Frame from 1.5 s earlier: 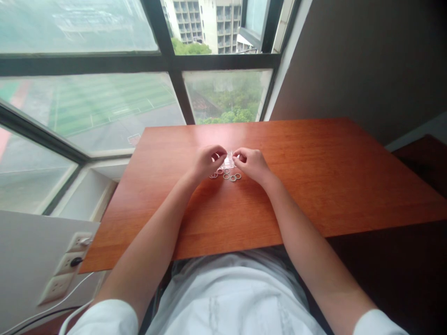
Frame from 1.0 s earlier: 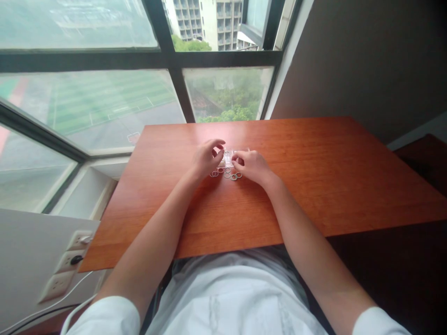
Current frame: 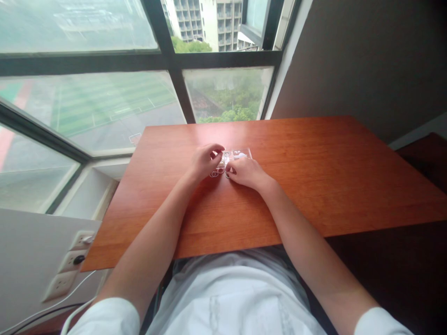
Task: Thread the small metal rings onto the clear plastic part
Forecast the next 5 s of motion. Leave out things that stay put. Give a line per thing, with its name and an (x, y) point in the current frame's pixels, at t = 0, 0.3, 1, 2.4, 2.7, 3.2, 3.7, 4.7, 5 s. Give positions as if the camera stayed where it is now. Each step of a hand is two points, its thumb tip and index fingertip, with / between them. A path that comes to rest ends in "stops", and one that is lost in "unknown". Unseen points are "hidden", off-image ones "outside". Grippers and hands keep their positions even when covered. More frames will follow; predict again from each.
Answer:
small white ring: (228, 175) (229, 175) (229, 175) (228, 168) (229, 156) hidden hidden hidden hidden
small white ring: hidden hidden hidden (229, 179) (229, 179) (229, 179) (229, 179) (229, 163) (235, 151)
right hand: (229, 172)/(227, 171) (229, 173)/(228, 173) (230, 173)/(229, 173) (230, 171)/(229, 170) (233, 161)/(231, 160) (237, 157)/(236, 156) (236, 159)/(234, 158) (230, 167)/(229, 167) (237, 150)/(236, 151)

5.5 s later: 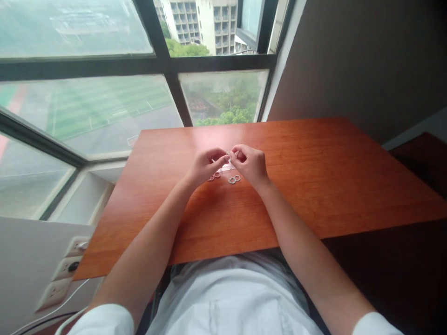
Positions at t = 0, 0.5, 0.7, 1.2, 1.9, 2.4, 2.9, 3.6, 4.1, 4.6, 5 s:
small white ring: (228, 156) (217, 150) (213, 149) hidden hidden hidden hidden hidden hidden hidden hidden
left hand: (230, 159)/(228, 161) (217, 151)/(216, 152) (213, 149)/(212, 150) (217, 155)/(218, 145) (218, 162)/(219, 160) (216, 158)/(220, 157) (215, 160)/(218, 159) (216, 159)/(219, 158) (217, 162)/(223, 158) (213, 159)/(215, 154) (213, 161)/(215, 160)
right hand: (231, 155)/(231, 155) (238, 153)/(237, 153) (239, 156)/(238, 156) (236, 160)/(234, 160) (234, 163)/(233, 162) (233, 163)/(232, 162) (233, 164)/(232, 164) (233, 165)/(231, 165) (233, 165)/(231, 166) (233, 166)/(232, 166) (233, 180)/(234, 179)

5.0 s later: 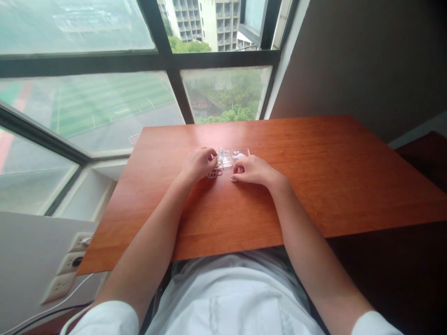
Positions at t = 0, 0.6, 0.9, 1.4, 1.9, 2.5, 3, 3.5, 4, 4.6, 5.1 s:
small pale green ring: (234, 178) (233, 176) (233, 177) (235, 153) (232, 156) (231, 156) (230, 155) (228, 159) hidden hidden hidden
small white ring: hidden hidden hidden (234, 178) (234, 178) (234, 178) (234, 178) (234, 178) (234, 178) (232, 177) (232, 162)
left hand: (215, 158)/(217, 158) (216, 159)/(218, 158) (216, 159)/(218, 158) (220, 157)/(221, 155) (233, 160)/(231, 162) (233, 160)/(231, 161) (231, 161)/(230, 163) (225, 158)/(225, 159) (222, 158)/(225, 157) (218, 155)/(221, 154) (220, 154)/(221, 155)
right hand: (235, 178)/(236, 176) (236, 172)/(233, 174) (238, 176)/(236, 178) (237, 155)/(237, 155) (235, 158)/(235, 158) (235, 158)/(234, 158) (235, 159)/(233, 158) (233, 162)/(231, 162) (232, 168)/(229, 168) (235, 177)/(232, 177) (235, 164)/(232, 164)

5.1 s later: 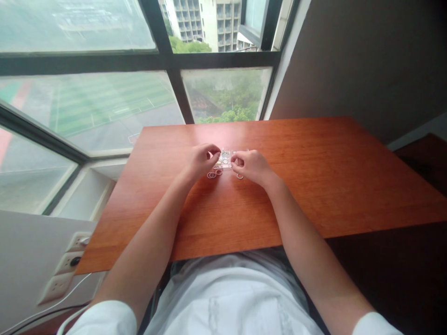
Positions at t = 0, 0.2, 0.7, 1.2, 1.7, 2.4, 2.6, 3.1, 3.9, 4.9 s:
small white ring: (232, 162) (232, 154) (231, 155) (223, 151) hidden hidden hidden hidden hidden hidden
left hand: (220, 154)/(221, 155) (228, 155)/(226, 158) (231, 158)/(230, 160) (222, 150)/(223, 150) (224, 158)/(224, 157) (223, 163)/(223, 163) (224, 161)/(224, 162) (227, 161)/(225, 159) (221, 162)/(222, 160) (219, 162)/(221, 164)

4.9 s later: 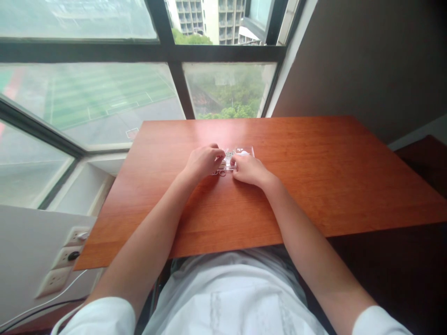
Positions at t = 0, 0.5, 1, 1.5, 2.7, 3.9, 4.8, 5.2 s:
small white ring: (241, 173) (241, 173) (241, 173) (240, 171) (236, 152) hidden hidden hidden
left hand: (221, 158)/(223, 161) (222, 159)/(223, 161) (219, 154)/(221, 155) (212, 157)/(215, 157) (211, 160)/(213, 160) (215, 164)/(213, 167) (215, 168)/(215, 166) (213, 180)/(216, 176)
right hand: (236, 170)/(232, 167) (234, 159)/(234, 157) (241, 154)/(239, 153) (244, 170)/(242, 171) (237, 152)/(235, 151) (233, 159)/(231, 158) (236, 158)/(235, 158) (237, 162)/(238, 161)

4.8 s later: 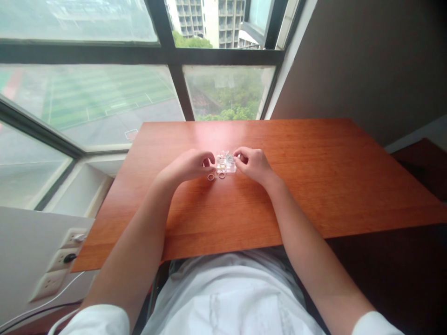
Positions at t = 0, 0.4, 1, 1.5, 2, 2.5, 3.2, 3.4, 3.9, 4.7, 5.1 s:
small pink ring: (210, 177) (212, 178) (212, 177) (213, 179) (216, 174) (224, 160) hidden hidden hidden hidden hidden
small dark pink ring: (221, 175) (221, 175) (221, 175) (221, 175) (221, 175) (221, 175) (221, 175) (223, 176) (220, 192) stops
left hand: (214, 169)/(214, 167) (213, 181)/(215, 178) (214, 177)/(212, 181) (212, 178)/(212, 182) (212, 176)/(211, 181) (219, 165)/(221, 166) (222, 175)/(222, 175) (220, 174)/(221, 177) (222, 175)/(221, 180) (225, 163)/(223, 166) (223, 162)/(224, 163)
right hand: (236, 159)/(234, 159) (236, 163)/(237, 163) (234, 168)/(230, 163) (232, 168)/(229, 165) (231, 166)/(228, 160) (229, 165)/(226, 166) (237, 158)/(234, 156) (237, 159)/(233, 158) (236, 159)/(233, 158) (229, 162)/(227, 161) (230, 162)/(229, 161)

